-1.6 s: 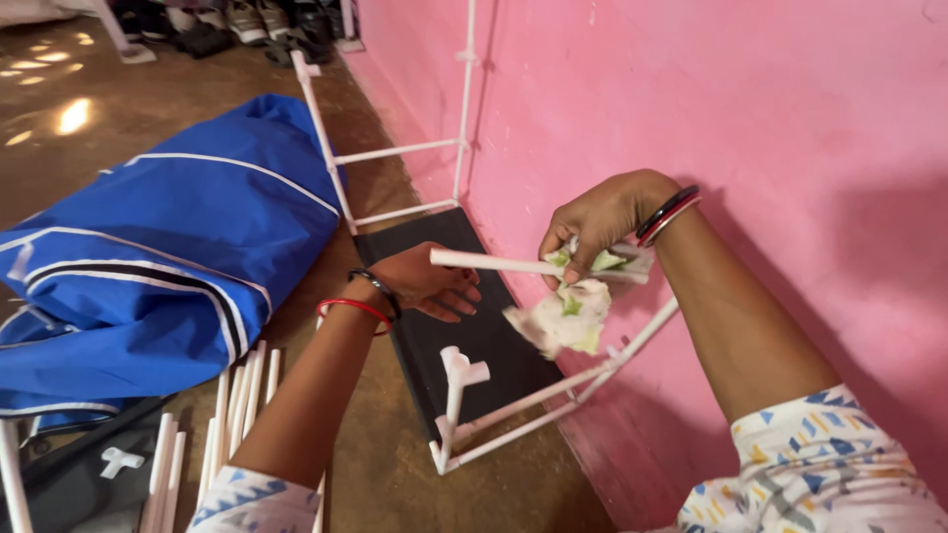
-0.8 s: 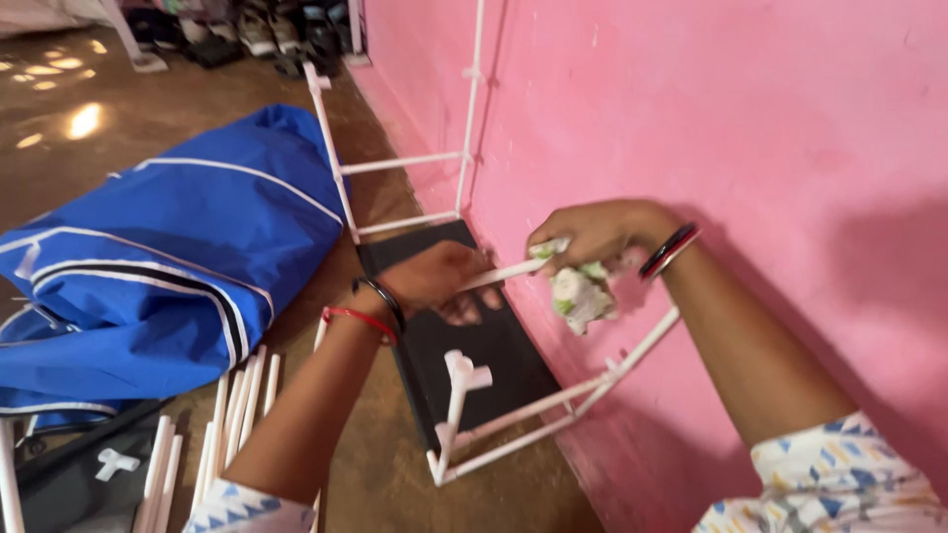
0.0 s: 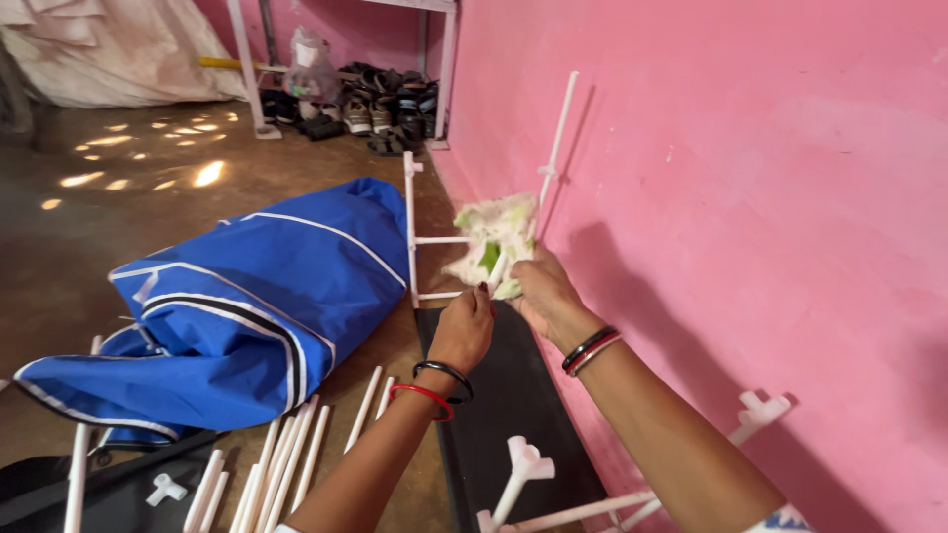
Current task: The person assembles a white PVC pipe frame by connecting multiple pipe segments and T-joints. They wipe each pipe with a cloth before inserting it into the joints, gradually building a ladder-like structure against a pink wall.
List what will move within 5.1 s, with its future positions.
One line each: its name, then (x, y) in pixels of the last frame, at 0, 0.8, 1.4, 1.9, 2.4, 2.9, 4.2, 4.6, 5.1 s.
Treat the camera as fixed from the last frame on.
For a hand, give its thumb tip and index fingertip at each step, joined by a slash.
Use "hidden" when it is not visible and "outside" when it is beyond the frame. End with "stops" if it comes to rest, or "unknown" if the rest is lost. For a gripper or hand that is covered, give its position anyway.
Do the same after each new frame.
white cloth with green stars: (493, 241) (592, 254) (516, 295) (589, 240) (477, 256) (581, 273) (494, 366) (472, 355) (506, 320)
short white PVC pipe: (501, 266) (582, 292) (549, 272) (565, 288) (546, 229) (584, 285) (464, 274) (453, 279) (511, 248)
left hand: (483, 289)/(487, 312) (562, 308)/(563, 332) (550, 313)/(543, 322) (545, 303)/(561, 316) (527, 297)/(540, 299) (564, 312)/(561, 337) (417, 230)/(422, 230) (407, 230)/(410, 229) (503, 247)/(513, 237)
right hand: (500, 266)/(493, 243) (632, 220)/(599, 229) (535, 258)/(533, 265) (627, 207)/(606, 218) (527, 244)/(516, 252) (592, 228)/(573, 236) (483, 315)/(493, 325) (470, 297)/(466, 315) (519, 251)/(509, 272)

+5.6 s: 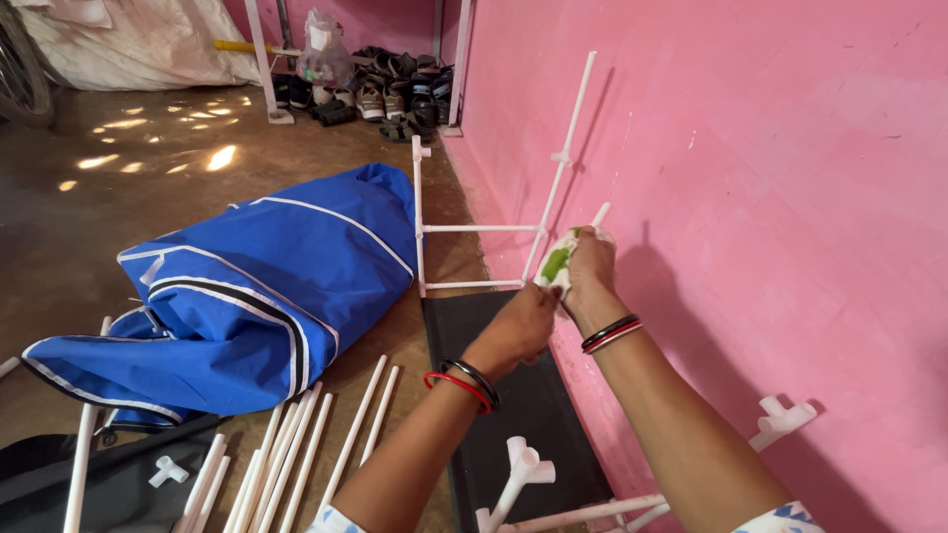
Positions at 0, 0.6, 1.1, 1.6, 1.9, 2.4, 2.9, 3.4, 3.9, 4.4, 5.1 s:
white cloth with green stars: (557, 262) (622, 238) (454, 275) (585, 240) (545, 251) (564, 251) (533, 272) (504, 259) (468, 246) (470, 222) (466, 222)
short white PVC pipe: (575, 256) (567, 276) (552, 226) (585, 266) (576, 263) (528, 271) (469, 200) (499, 193) (513, 190) (503, 164) (498, 169)
white pipe rack frame with black shelf: (511, 385) (511, 385) (511, 385) (511, 385) (511, 385) (511, 385) (511, 385) (511, 385) (511, 385) (511, 385) (458, 212)
left hand: (556, 288)/(549, 314) (507, 302)/(509, 324) (518, 280)/(511, 265) (578, 282)/(570, 288) (542, 285)/(551, 300) (480, 264)/(457, 282) (448, 239)/(455, 223) (456, 234)/(458, 221) (409, 205)/(396, 200) (401, 168)/(381, 153) (426, 151)/(419, 138)
right hand: (585, 228)/(572, 234) (680, 197)/(647, 208) (529, 221)/(508, 236) (645, 202)/(607, 206) (588, 217)/(563, 228) (608, 225)/(589, 219) (526, 209)/(522, 227) (492, 190)/(489, 209) (503, 180)/(495, 191) (495, 158)/(490, 160) (496, 163)/(489, 165)

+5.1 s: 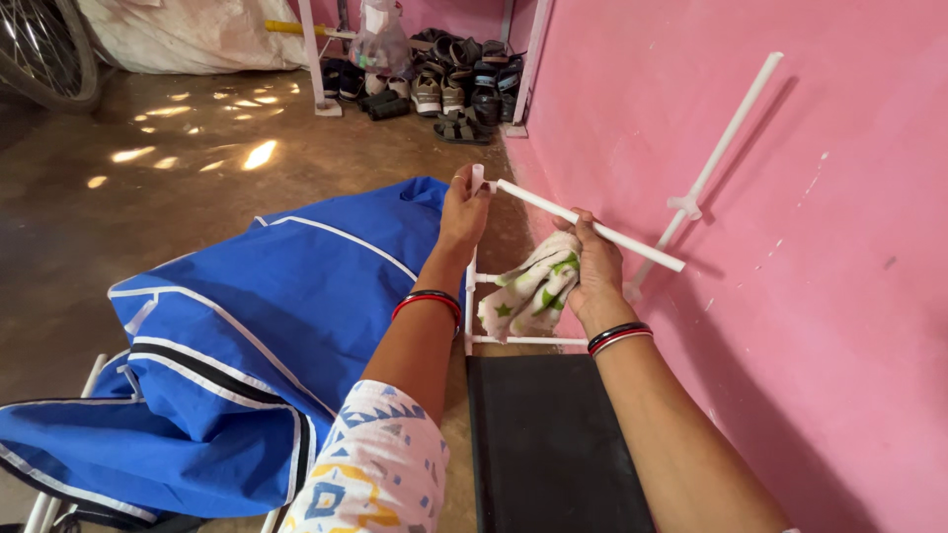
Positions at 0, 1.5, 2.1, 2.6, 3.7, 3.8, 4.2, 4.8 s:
white cloth with green stars: (533, 289) (662, 286) (642, 289) (642, 290) (641, 293) (639, 294) (633, 294) (624, 288)
short white PVC pipe: (590, 224) (586, 192) (573, 194) (572, 196) (571, 198) (570, 198) (561, 196) (572, 194)
white pipe rack frame with black shelf: (541, 392) (549, 380) (561, 377) (560, 381) (553, 382) (554, 383) (555, 380) (542, 377)
left hand: (486, 182)/(477, 163) (556, 184)/(566, 149) (605, 200)/(622, 199) (606, 203)/(623, 202) (607, 206)/(626, 201) (605, 204)/(625, 199) (608, 203)/(626, 195) (470, 209)/(451, 185)
right hand: (586, 212)/(573, 211) (690, 213)/(723, 193) (680, 218)/(672, 212) (679, 215)/(673, 212) (676, 213)/(670, 213) (675, 215)/(668, 212) (673, 220)/(666, 214) (657, 219)/(669, 188)

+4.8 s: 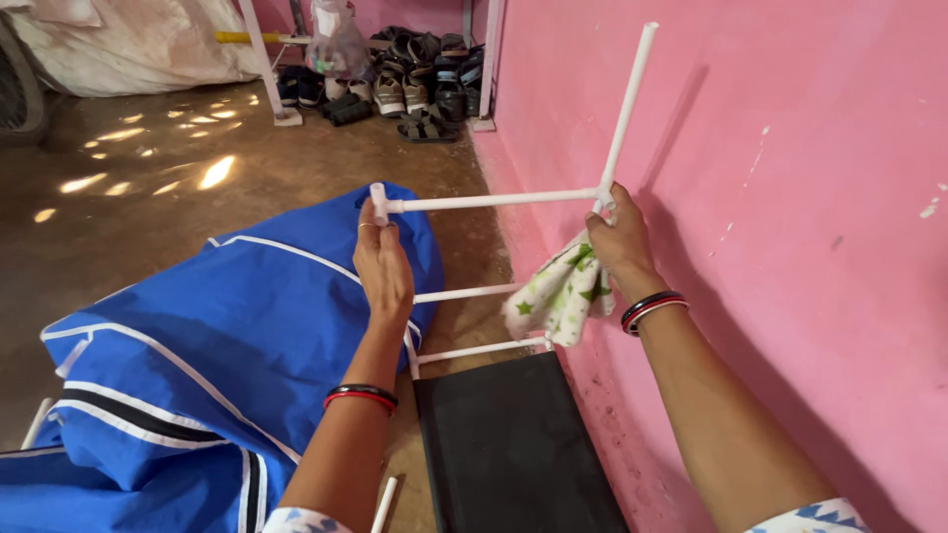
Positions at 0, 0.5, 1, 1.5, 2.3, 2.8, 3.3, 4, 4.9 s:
white cloth with green stars: (563, 290) (568, 296) (578, 301) (579, 280) (188, 529) outside outside outside outside
white pipe rack frame with black shelf: (492, 388) (491, 387) (492, 389) (506, 397) (510, 492) stops
left hand: (385, 221)/(365, 196) (399, 212)/(396, 194) (409, 229)/(393, 191) (404, 262)/(387, 224) outside/(149, 417) outside outside outside outside
right hand: (590, 216)/(601, 182) (594, 229)/(609, 192) (595, 229)/(608, 192) (643, 197)/(652, 195) (80, 517)/outside outside outside outside/(52, 513) outside

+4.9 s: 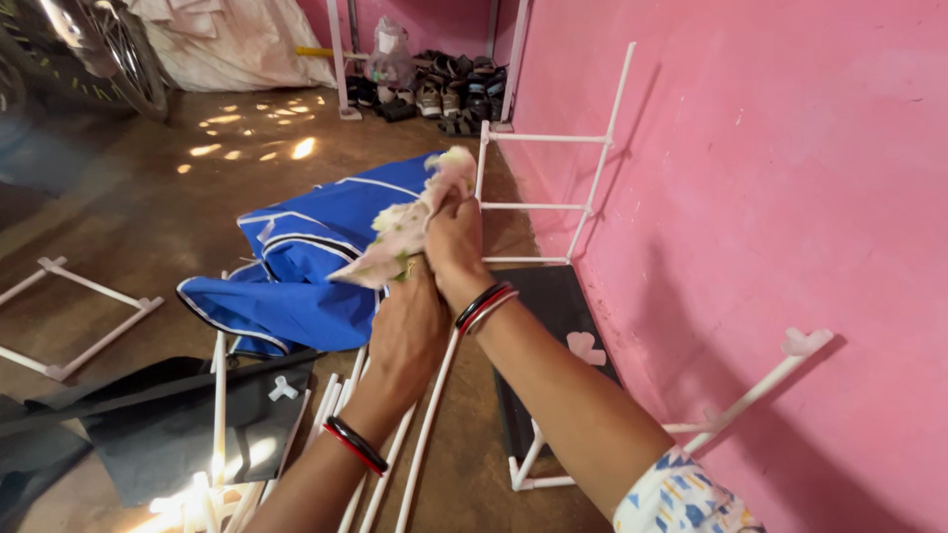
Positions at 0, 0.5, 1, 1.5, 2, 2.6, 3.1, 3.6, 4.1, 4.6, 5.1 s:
white cloth with green stars: (407, 225) (433, 233) (397, 255) (374, 329) (391, 251) (613, 203) (704, 273) (774, 281) (642, 278) (738, 304) (628, 302)
short white PVC pipe: (430, 252) (426, 305) (427, 269) (368, 277) (348, 240) (574, 230) (696, 287) (659, 241) (707, 286) (690, 284) (693, 313)
left hand: (437, 287)/(424, 276) (434, 289)/(430, 312) (359, 262)/(360, 271) (293, 208)/(314, 212) (273, 256)/(266, 250) (515, 240)/(530, 276) (721, 307)/(681, 325) (586, 261)/(584, 301) (682, 340)/(686, 323) (631, 322)/(637, 320) (693, 378)/(689, 356)
right hand: (448, 195)/(432, 198) (461, 192)/(439, 200) (418, 236)/(413, 252) (343, 275)/(373, 294) (423, 202)/(415, 207) (681, 151)/(682, 147) (765, 247)/(742, 246) (855, 232)/(807, 233) (710, 253)/(673, 265) (784, 282)/(757, 272) (678, 269)/(672, 266)

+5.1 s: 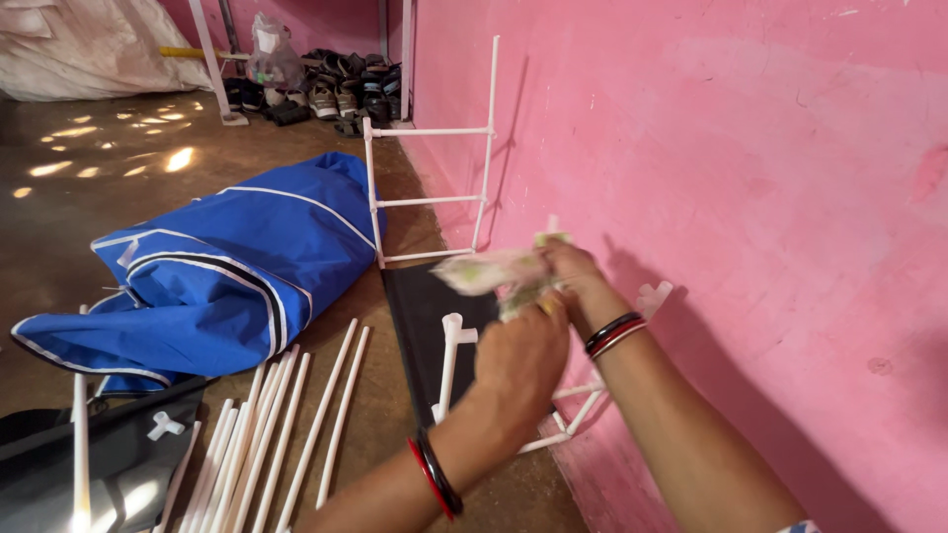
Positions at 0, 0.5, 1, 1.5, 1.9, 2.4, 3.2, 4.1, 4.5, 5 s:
white cloth with green stars: (501, 274) (431, 293) (536, 237) (519, 311) (557, 274) (503, 239) (487, 249) (525, 303) (545, 250) (604, 216)
short white PVC pipe: (548, 274) (509, 194) (550, 265) (471, 195) (495, 244) (525, 234) (522, 218) (531, 225) (489, 244) (498, 261)
left hand: (543, 330)/(539, 311) (500, 258)/(488, 255) (533, 286)/(541, 308) (474, 235)/(479, 210) (433, 252)/(430, 250) (493, 294)/(492, 294) (496, 307)/(490, 269) (468, 238)/(464, 201) (440, 238)/(427, 239) (455, 277)/(450, 301)
right hand: (538, 237)/(535, 235) (501, 212)/(479, 234) (606, 193)/(573, 204) (499, 242)/(513, 249) (516, 233)/(540, 239) (547, 199)/(526, 207) (501, 230)/(496, 234) (519, 217)/(519, 232) (522, 265)/(559, 253) (521, 251)/(534, 233)

